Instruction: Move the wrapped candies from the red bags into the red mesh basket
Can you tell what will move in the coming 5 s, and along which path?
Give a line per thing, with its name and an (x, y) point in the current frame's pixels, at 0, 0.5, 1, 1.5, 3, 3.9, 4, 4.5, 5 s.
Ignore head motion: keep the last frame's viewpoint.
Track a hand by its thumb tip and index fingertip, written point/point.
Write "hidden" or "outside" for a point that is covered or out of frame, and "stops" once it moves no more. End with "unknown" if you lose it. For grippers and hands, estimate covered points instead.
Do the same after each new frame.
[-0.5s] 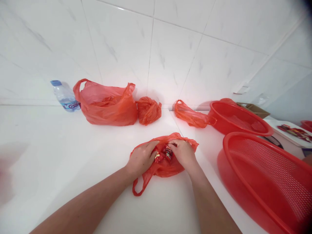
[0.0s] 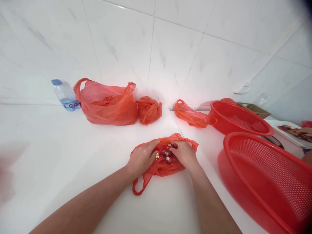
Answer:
left hand: (155, 151)/(161, 144) (154, 149)/(162, 143) (154, 149)/(162, 142) (146, 144)/(156, 144) (151, 160)/(157, 160) (150, 160)/(157, 161) stops
right hand: (173, 148)/(172, 152) (171, 144)/(172, 147) (171, 144)/(170, 144) (171, 144)/(168, 142) (171, 141)/(169, 144) (172, 142)/(168, 142) (173, 143)/(167, 140) (172, 145)/(171, 147) (164, 151)/(165, 147)

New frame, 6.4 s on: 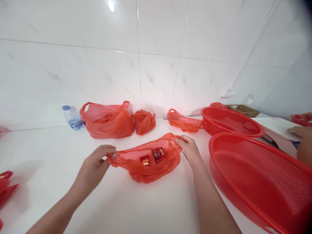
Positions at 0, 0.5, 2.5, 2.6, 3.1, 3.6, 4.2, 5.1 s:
red plastic bag with candies: (150, 161) (148, 164) (152, 171) (152, 171) (154, 172) (151, 173) (155, 171) (165, 168)
left hand: (114, 155)/(116, 154) (105, 135)/(111, 131) (146, 145)/(148, 148) (148, 145)/(152, 148) (156, 160)/(152, 140) (144, 143)/(149, 145) (150, 148)/(153, 150) (171, 193)/(176, 198)
right hand: (177, 139)/(177, 143) (188, 136)/(180, 126) (158, 144)/(153, 148) (153, 149)/(151, 143) (157, 145)/(159, 153) (162, 143)/(153, 147) (160, 153)/(156, 153) (170, 145)/(171, 143)

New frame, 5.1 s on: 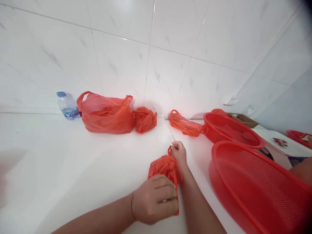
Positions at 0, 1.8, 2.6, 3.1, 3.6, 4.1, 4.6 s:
red plastic bag with candies: (165, 172) outside hidden hidden hidden hidden hidden
bundle of crumpled red plastic bags: (106, 111) (106, 111) hidden hidden hidden (103, 97) (155, 110)
left hand: (172, 202)/(177, 208) outside (109, 107)/(117, 103) unknown
right hand: (171, 147)/(172, 145) (166, 150)/(166, 149) (168, 148)/(165, 149) (170, 146)/(166, 147) (169, 146)/(166, 147) (169, 146)/(166, 147) (173, 141)/(170, 145)

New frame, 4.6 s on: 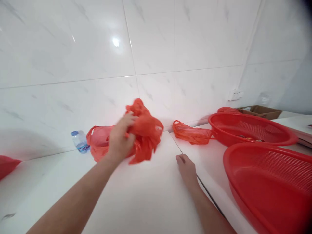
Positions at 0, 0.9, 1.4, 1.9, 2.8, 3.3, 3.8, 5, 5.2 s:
bundle of crumpled red plastic bags: (144, 132) (172, 154) (170, 158) (169, 156) (170, 153) (170, 148) (178, 147) stops
empty red plastic bag: hidden hidden hidden hidden (153, 125) (145, 143) (134, 166) (139, 175) (139, 184)
crumpled red plastic bag: hidden hidden hidden hidden (153, 113) (140, 129) (125, 149) (126, 155) (132, 159)
left hand: (131, 130)/(136, 122) (151, 164)/(157, 157) (139, 152)/(137, 145) (165, 148)/(169, 141) (147, 118)/(148, 121) unknown
right hand: (179, 156)/(178, 160) (190, 157)/(188, 153) (195, 159)/(194, 153) (190, 155)/(188, 148) (171, 163)/(172, 156) (173, 151)/(177, 144) (161, 167)/(161, 157) (171, 166)/(165, 165) (171, 166)/(167, 165)

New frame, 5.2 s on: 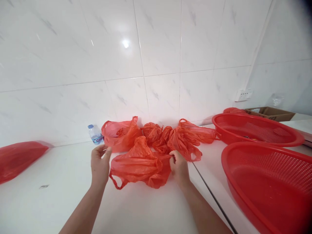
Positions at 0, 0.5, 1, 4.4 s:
empty red plastic bag: (144, 170) (147, 168) (149, 169) (140, 183)
crumpled red plastic bag: (139, 150) (127, 134) (170, 123) (164, 127)
left hand: (111, 149)/(107, 148) (123, 140)/(123, 137) (166, 124)/(166, 111) (129, 187)/(137, 182)
right hand: (173, 158)/(169, 156) (165, 166)/(161, 168) (168, 167)/(161, 167) (152, 137)/(151, 139)

